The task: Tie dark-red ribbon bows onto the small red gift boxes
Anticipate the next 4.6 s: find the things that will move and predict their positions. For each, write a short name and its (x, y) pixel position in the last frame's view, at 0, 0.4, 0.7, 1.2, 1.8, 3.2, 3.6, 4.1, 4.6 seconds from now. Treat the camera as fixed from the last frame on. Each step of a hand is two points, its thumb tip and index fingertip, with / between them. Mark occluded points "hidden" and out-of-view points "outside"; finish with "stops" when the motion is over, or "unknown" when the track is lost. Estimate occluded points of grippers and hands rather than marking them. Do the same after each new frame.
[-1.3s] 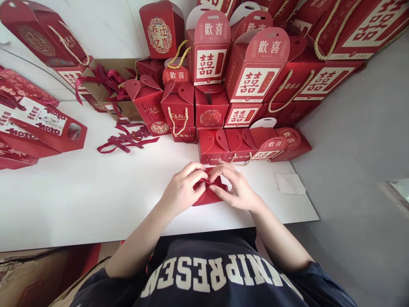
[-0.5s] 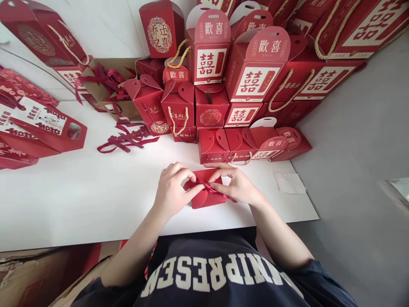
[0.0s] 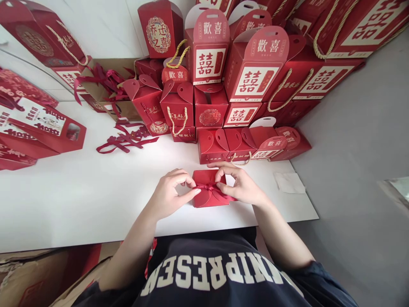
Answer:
small red gift box: (210, 188) (207, 188) (207, 187) (207, 187) (208, 187) (206, 186) (207, 187) (203, 178) (204, 184)
dark-red satin ribbon bow: (208, 188) (205, 188) (206, 185) (205, 185) (208, 183) (206, 182) stops
left hand: (197, 189)/(193, 191) (191, 186)/(186, 190) (188, 181)/(193, 185) (193, 188)/(199, 186) (190, 180)/(202, 176) (198, 167)/(200, 175) (196, 178)/(189, 185) (198, 173)/(188, 180) (198, 175)/(188, 185)
right hand: (220, 186)/(219, 186) (229, 185)/(229, 185) (226, 178)/(223, 176) (219, 179)/(216, 183) (218, 175)/(215, 183) (218, 177)/(223, 189) (221, 186)/(219, 186) (201, 204)/(187, 197) (231, 201)/(224, 197)

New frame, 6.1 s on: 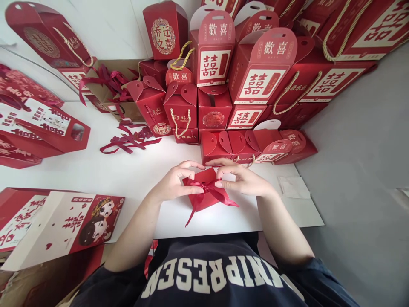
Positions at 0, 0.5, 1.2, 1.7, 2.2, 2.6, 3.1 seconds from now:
left hand: (204, 192)/(189, 191) (197, 185)/(189, 178) (190, 203)/(188, 214) (193, 197)/(194, 183) (198, 185)/(186, 195) (196, 187)/(186, 197) (208, 180)/(205, 179)
right hand: (217, 185)/(217, 185) (216, 181)/(222, 190) (212, 178)/(223, 191) (216, 182)/(222, 192) (216, 181)/(225, 193) (218, 181)/(225, 193) (222, 177)/(227, 191)

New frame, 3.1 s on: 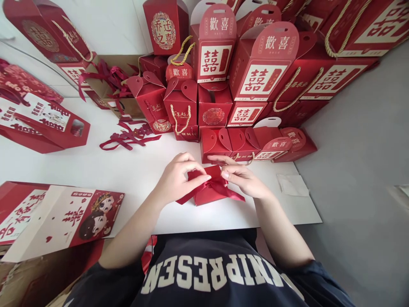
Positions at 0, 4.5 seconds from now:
left hand: (208, 176)/(204, 176) (125, 165)/(136, 152)
right hand: (222, 173)/(226, 188) (220, 176)/(224, 155)

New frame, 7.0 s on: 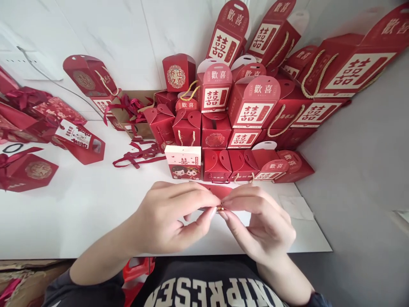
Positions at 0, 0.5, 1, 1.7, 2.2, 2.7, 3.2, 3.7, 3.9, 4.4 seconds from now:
short dark-red ribbon with gold stud: (220, 209) (212, 235) (233, 253) (230, 248) (225, 222) (221, 207) (220, 218) (222, 210) (224, 210) (221, 207)
left hand: (209, 211)/(220, 209) (224, 229)/(210, 229) (239, 250)/(230, 240) (236, 249)/(227, 236) (231, 211)/(227, 212) (219, 207)/(211, 217) (217, 201)/(206, 217) (217, 200)/(214, 215) (220, 201)/(221, 214) (221, 199)/(219, 217)
right hand: (223, 212)/(225, 208) (226, 229)/(217, 217) (240, 248)/(239, 240) (237, 239)/(236, 229) (234, 213)/(234, 205) (227, 207)/(224, 200) (227, 204)/(223, 199) (228, 202)/(224, 204) (230, 202)/(226, 202) (230, 205)/(222, 209)

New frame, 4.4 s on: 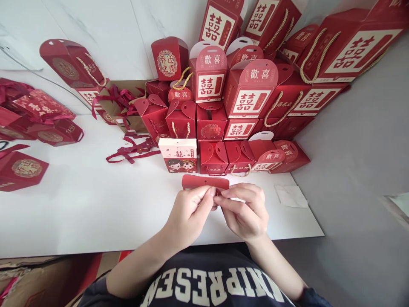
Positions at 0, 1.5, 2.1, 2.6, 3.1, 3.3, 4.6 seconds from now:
red gift box with couple picture: (206, 184) (206, 184) (206, 184) (207, 192) (207, 191) (207, 191) (202, 196)
short dark-red ribbon with gold stud: (216, 199) (216, 238) (221, 218) (220, 200) hidden hidden (208, 193)
left hand: (215, 191)/(214, 209) (224, 234)/(216, 226) (219, 218)/(217, 219) (193, 194)/(197, 189) (194, 202)/(199, 196) (197, 191)/(207, 182) (203, 189)/(211, 186)
right hand: (225, 197)/(216, 201) (233, 221)/(225, 222) (219, 225)/(222, 218) (225, 206)/(223, 203) (223, 232)/(215, 231) (221, 208)/(215, 208) (211, 195)/(210, 197)

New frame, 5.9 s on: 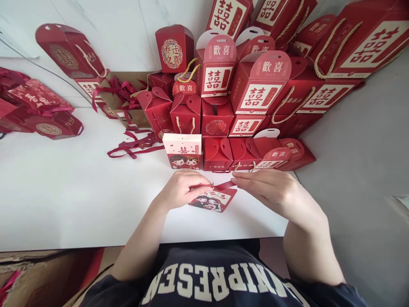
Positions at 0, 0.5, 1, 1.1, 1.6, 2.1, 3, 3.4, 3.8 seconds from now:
left hand: (210, 189)/(211, 189) (210, 192)/(210, 191) (210, 192)/(209, 191) (211, 192)/(209, 192) (214, 196)/(213, 194) stops
right hand: (249, 187)/(235, 182) (248, 178)/(236, 177) (231, 177)/(221, 172) (225, 176)/(215, 171) (218, 185)/(216, 190) (221, 186)/(218, 191) (222, 187)/(219, 191) (222, 190)/(220, 194) (218, 193)/(219, 192)

